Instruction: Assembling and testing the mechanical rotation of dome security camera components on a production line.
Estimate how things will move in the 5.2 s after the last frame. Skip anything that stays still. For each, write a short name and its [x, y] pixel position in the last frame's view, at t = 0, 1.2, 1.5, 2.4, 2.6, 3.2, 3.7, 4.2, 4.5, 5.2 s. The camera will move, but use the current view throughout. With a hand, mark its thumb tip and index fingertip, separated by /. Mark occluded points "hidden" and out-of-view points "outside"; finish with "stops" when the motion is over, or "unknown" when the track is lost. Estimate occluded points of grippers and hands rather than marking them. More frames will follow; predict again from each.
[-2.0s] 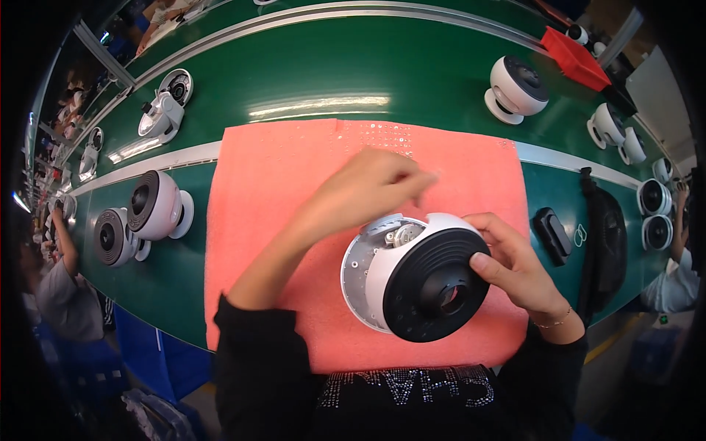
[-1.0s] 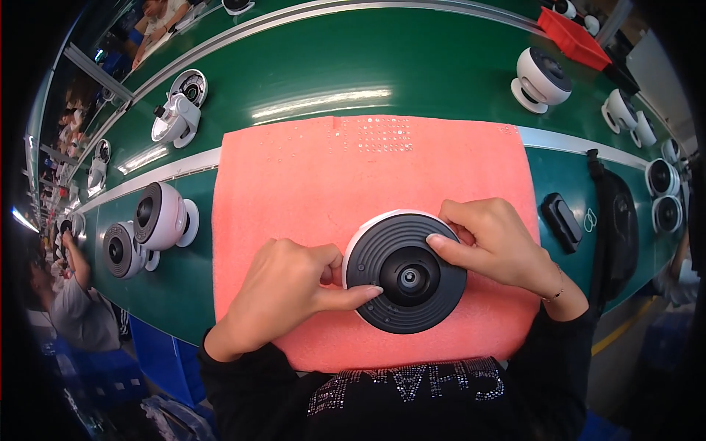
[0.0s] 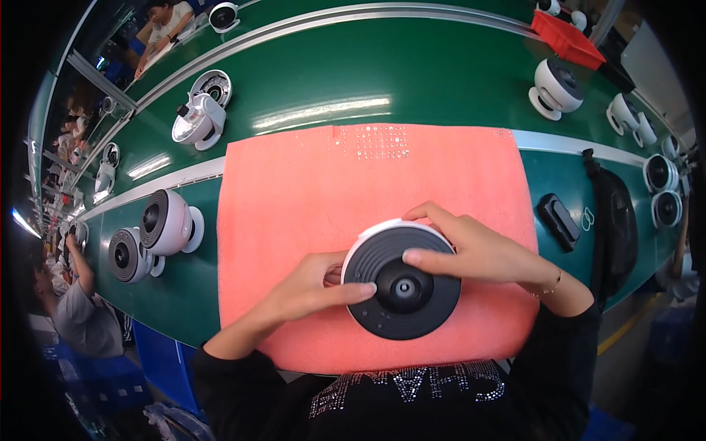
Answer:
white dome camera with black face: [402, 280] [333, 72] [410, 72] [498, 78] stops
white dome camera with black face: [201, 115] [201, 115] [230, 104] [307, 135] [320, 240] [324, 282] [334, 283] [314, 275] [318, 270] [316, 265]
left hand: [379, 292]/[375, 258] [277, 75]/[305, 84] [222, 110]/[214, 128] [265, 90]/[286, 91] [360, 187]/[364, 199] [307, 292]/[301, 271] [325, 340]/[324, 293] [317, 310]/[296, 282] [313, 292]/[280, 281] [316, 289]/[282, 279]
right hand: [412, 258]/[411, 224] [350, 85]/[371, 64] [415, 71]/[423, 82] [442, 188]/[444, 183] [437, 277]/[444, 218] [377, 305]/[386, 259] [376, 299]/[384, 256] [355, 272]/[381, 254] [358, 229]/[398, 238] [357, 320]/[307, 281]

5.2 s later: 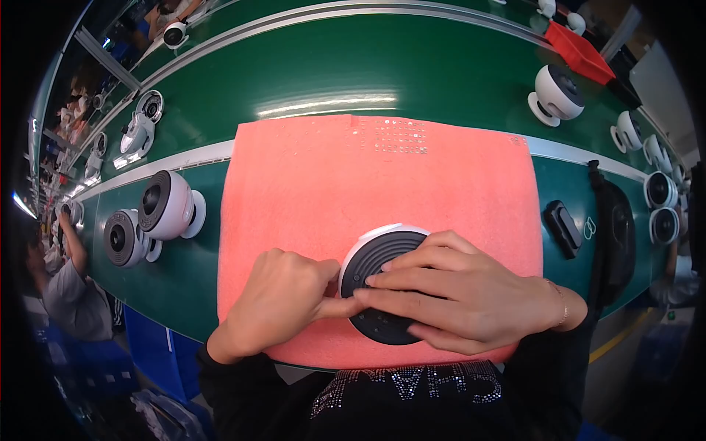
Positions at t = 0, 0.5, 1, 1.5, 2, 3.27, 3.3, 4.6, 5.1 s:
white dome camera with black face: [392, 283] [387, 286] [249, 197] [223, 111] [358, 64] [300, 67] stops
white dome camera with black face: [170, 205] [170, 205] [170, 205] [170, 205] [149, 203] [274, 209] [273, 211] [253, 273] [231, 276]
left hand: [365, 304]/[321, 290] [368, 313]/[357, 238] [233, 242]/[238, 161] [190, 110]/[228, 95] [134, 206]/[146, 204] [244, 264]/[207, 176] [244, 266]/[205, 179] [198, 339]/[180, 311] [181, 332]/[175, 317]
right hand: [420, 340]/[373, 301] [400, 296]/[412, 230] [292, 262]/[321, 123] [244, 145]/[277, 74] [343, 76]/[353, 89] [235, 267]/[204, 185] [235, 268]/[202, 187] [234, 343]/[221, 310] [175, 355]/[172, 305]

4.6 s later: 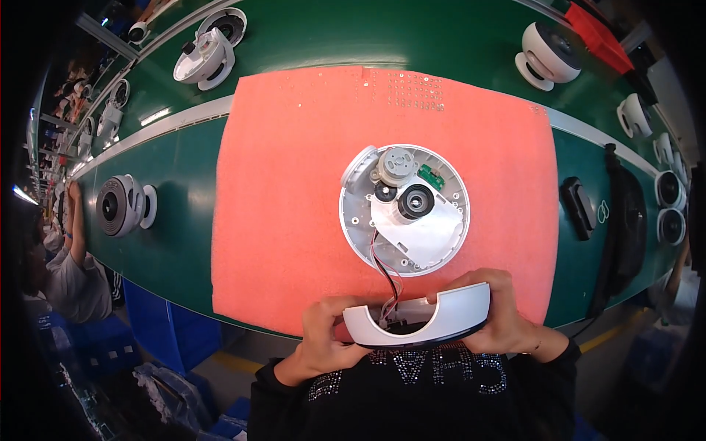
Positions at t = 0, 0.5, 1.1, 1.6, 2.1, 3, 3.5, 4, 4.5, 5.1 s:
white dome camera with black face: [406, 237] [386, 242] [354, 238] [320, 238] [300, 239] [272, 243] [271, 243] [267, 244] [260, 247] [246, 257]
left hand: [383, 333]/[359, 302] [349, 333]/[343, 315] [313, 327]/[312, 305] [291, 335]/[268, 288] [269, 321]/[245, 290] [225, 327]/[221, 281] [234, 333]/[222, 290] [232, 324]/[215, 286] [228, 322]/[207, 293] [210, 329]/[190, 310]
right hand: [444, 321]/[463, 280] [430, 365]/[426, 292] [365, 371]/[353, 305] [340, 344]/[335, 257] [304, 362]/[294, 306] [259, 351]/[277, 303] [254, 341]/[280, 286] [257, 341]/[265, 290] [266, 337]/[251, 299] [223, 176]/[270, 108]

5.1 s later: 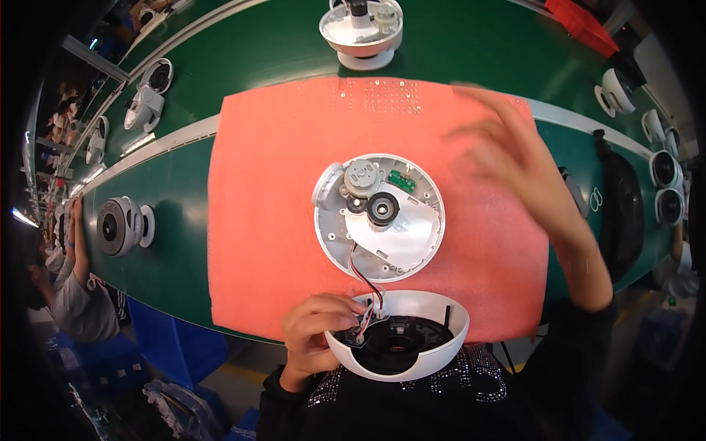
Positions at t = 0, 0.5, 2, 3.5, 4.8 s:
left hand: [366, 336]/[350, 319] [344, 334]/[334, 341] [367, 358]/[358, 366] [344, 366]/[346, 364] [382, 345]/[328, 284]
right hand: [467, 156]/[458, 104] [354, 29]/[340, 21] [414, 353]/[407, 344] [453, 335]/[422, 285] [424, 338]/[450, 280]

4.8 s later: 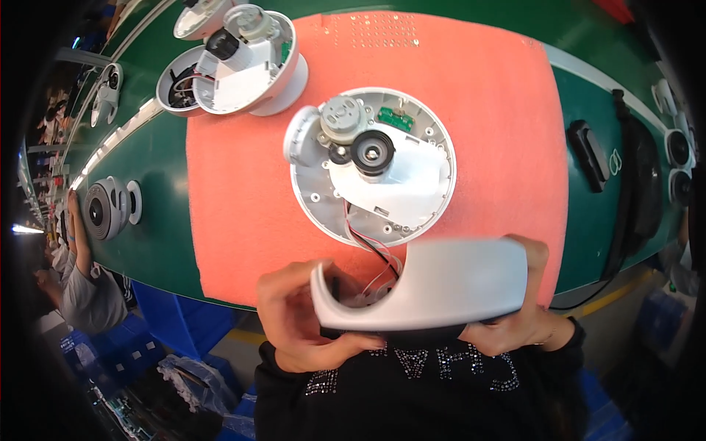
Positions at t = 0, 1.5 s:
white dome camera with black face: [388, 209] [363, 167]
left hand: [388, 335]/[311, 262] [352, 223]/[302, 244]
right hand: [439, 322]/[474, 250] [350, 71]/[393, 86]

